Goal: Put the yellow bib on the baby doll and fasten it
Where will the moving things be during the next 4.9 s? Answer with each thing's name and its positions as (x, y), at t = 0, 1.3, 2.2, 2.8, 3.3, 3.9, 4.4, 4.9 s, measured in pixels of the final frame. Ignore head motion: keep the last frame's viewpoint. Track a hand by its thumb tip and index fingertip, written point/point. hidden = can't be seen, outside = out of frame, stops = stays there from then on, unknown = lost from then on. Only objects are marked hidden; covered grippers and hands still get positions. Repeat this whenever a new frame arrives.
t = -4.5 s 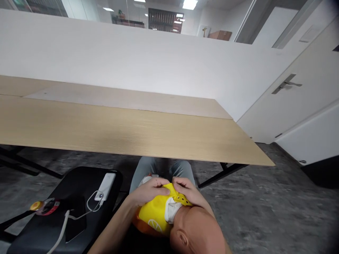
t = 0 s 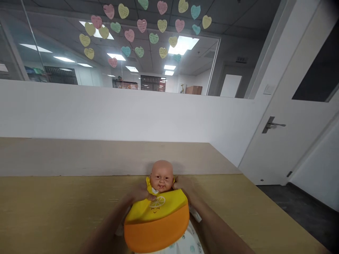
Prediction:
baby doll in white onesie: (163, 212) (160, 200) stops
yellow bib with orange pocket: (157, 216) (156, 210) (163, 202) (163, 201) (161, 197) (162, 198) (163, 202) (164, 211)
right hand: (176, 188)/(176, 190) (170, 185)/(180, 191) (181, 185)/(181, 185) (179, 183)/(177, 171) (161, 228)/(156, 211) (166, 229)/(156, 220) (170, 233)/(159, 228) (169, 183)/(172, 185)

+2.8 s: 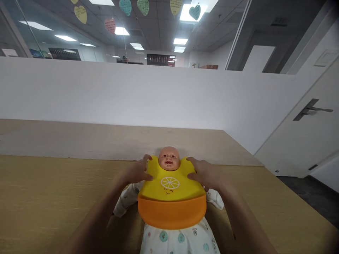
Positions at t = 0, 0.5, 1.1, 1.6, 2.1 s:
yellow bib with orange pocket: (171, 193) (169, 191) (170, 191) (172, 196) (173, 205)
right hand: (191, 175)/(188, 161) (170, 227)/(163, 206) (176, 231)/(164, 216) (181, 236)/(167, 225) (179, 175)/(182, 177)

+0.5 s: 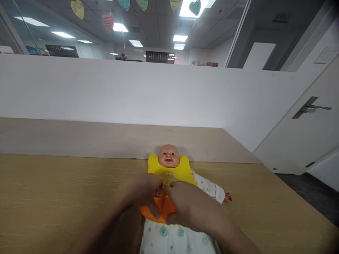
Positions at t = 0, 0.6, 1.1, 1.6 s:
yellow bib with orange pocket: (169, 188) (171, 188) (172, 193) (173, 201)
right hand: (170, 222)/(164, 202) (177, 226)/(164, 211) (181, 231)/(167, 220) (179, 172)/(182, 174)

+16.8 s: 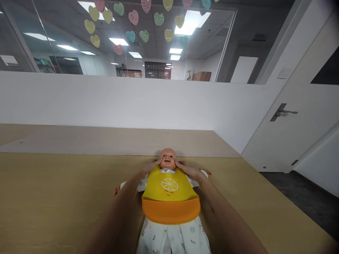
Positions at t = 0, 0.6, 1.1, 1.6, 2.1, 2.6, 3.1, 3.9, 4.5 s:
baby doll in white onesie: (169, 201) outside hidden hidden hidden hidden hidden hidden hidden
yellow bib with orange pocket: (170, 194) outside hidden hidden hidden hidden hidden hidden hidden
left hand: (164, 158)/(166, 162) (164, 218)/(160, 189) unknown
right hand: (175, 161)/(171, 165) (200, 218)/(191, 189) unknown

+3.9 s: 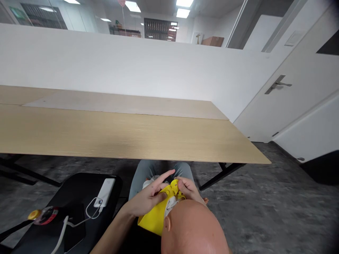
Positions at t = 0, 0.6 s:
left hand: (170, 194)/(173, 172) (165, 203)/(171, 188)

